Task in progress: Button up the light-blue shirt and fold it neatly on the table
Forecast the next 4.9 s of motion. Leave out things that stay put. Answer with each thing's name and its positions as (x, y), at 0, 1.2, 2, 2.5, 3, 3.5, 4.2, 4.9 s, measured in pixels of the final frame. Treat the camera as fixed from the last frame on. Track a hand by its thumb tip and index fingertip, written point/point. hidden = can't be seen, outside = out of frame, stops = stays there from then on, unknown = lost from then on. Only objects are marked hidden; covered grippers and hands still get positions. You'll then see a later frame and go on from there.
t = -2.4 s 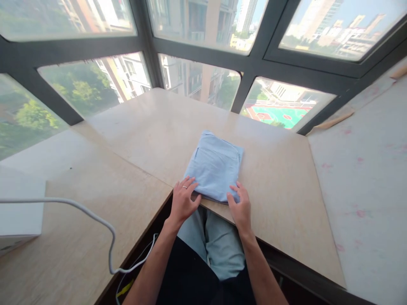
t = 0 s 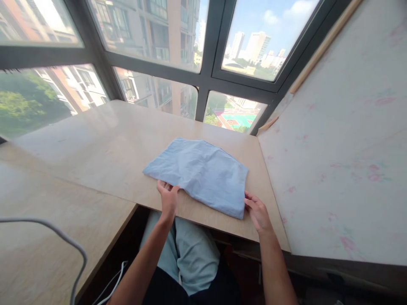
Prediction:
light-blue button-up shirt: (200, 175) (195, 184) (199, 185) (199, 189) (200, 190) (200, 187) (198, 180) (201, 172)
left hand: (180, 185)/(166, 177) (184, 202)/(185, 201) (187, 169)/(184, 159) (185, 179)/(190, 165) (176, 159)/(176, 161) (165, 160)/(163, 157) (190, 200)/(190, 194) (199, 200)/(199, 190)
right hand: (244, 198)/(244, 192) (237, 227)/(221, 229) (225, 193)/(217, 181) (214, 187)/(213, 181) unknown

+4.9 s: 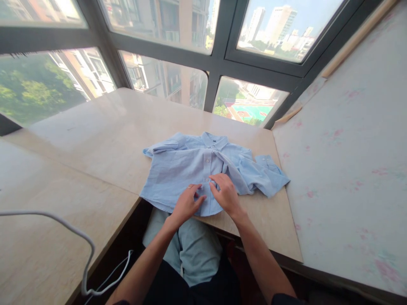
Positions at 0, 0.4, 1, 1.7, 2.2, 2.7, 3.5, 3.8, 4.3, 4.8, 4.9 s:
left hand: (203, 197)/(204, 186) (205, 189)/(204, 178) (206, 200)/(200, 182) (202, 195)/(204, 190) (200, 200)/(206, 192) (200, 196)/(205, 195) (205, 198)/(205, 193) (205, 197)/(205, 195) stops
right hand: (212, 183)/(207, 177) (207, 185)/(209, 179) (205, 192)/(202, 192) (209, 189)/(206, 191) (201, 200)/(199, 186) (209, 197)/(203, 193) (210, 192)/(204, 194) (209, 193)/(204, 194) (207, 197)/(200, 192) (208, 194)/(202, 192) (208, 194)/(202, 192)

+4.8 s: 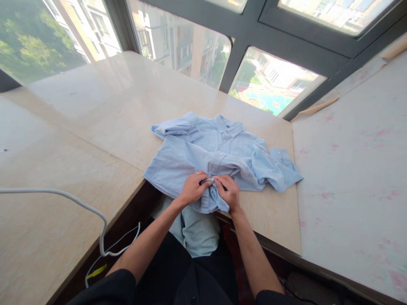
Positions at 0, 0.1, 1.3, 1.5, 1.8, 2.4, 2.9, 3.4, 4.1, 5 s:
left hand: (212, 181)/(213, 183) (211, 181)/(213, 183) (207, 182)/(211, 183) (208, 182)/(211, 183) (208, 180)/(209, 181) (213, 181)/(209, 169) (205, 179)/(207, 180) stops
right hand: (217, 181)/(212, 178) (217, 180)/(211, 178) (213, 184)/(210, 181) (214, 184)/(211, 182) (219, 184)/(216, 183) (227, 183)/(224, 185) (208, 176)/(208, 176) (212, 175)/(209, 178) (214, 176)/(214, 179) (214, 181)/(210, 174)

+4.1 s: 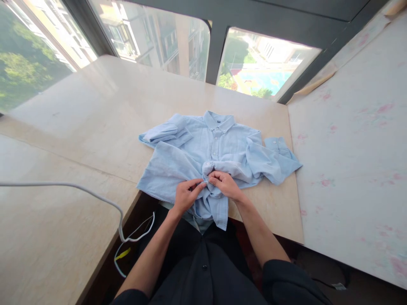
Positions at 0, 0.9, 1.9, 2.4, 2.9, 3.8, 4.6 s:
left hand: (205, 184)/(204, 183) (204, 181)/(205, 184) (203, 184)/(204, 188) (203, 182)/(204, 186) (205, 182)/(205, 185) (200, 183)/(201, 185) (200, 182)/(195, 191)
right hand: (208, 179)/(209, 182) (209, 184)/(203, 178) (207, 181)/(203, 183) (206, 180)/(203, 181) (207, 179)/(204, 181) (213, 178)/(213, 180) (233, 186)/(229, 186)

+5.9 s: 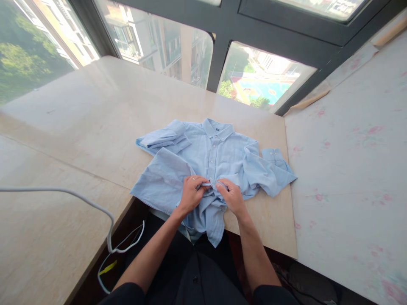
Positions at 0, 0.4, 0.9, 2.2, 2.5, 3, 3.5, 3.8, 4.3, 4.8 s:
right hand: (217, 183)/(213, 186) (213, 180)/(211, 185) (215, 185)/(206, 178) (211, 184)/(207, 183) stops

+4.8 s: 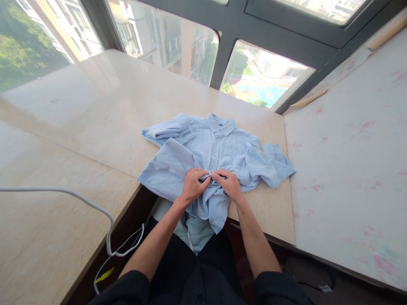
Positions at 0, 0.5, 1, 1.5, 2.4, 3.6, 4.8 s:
left hand: (209, 178)/(210, 175) (209, 178)/(211, 177) (209, 177)/(211, 177) (210, 177)/(210, 175) (209, 176)/(209, 176) (212, 178)/(208, 184) (216, 175)/(216, 168)
right hand: (213, 174)/(211, 176) (212, 174)/(210, 177) (212, 173)/(210, 176) (213, 173)/(212, 176) (213, 177)/(212, 176) (221, 184)/(227, 191) (227, 184)/(232, 192)

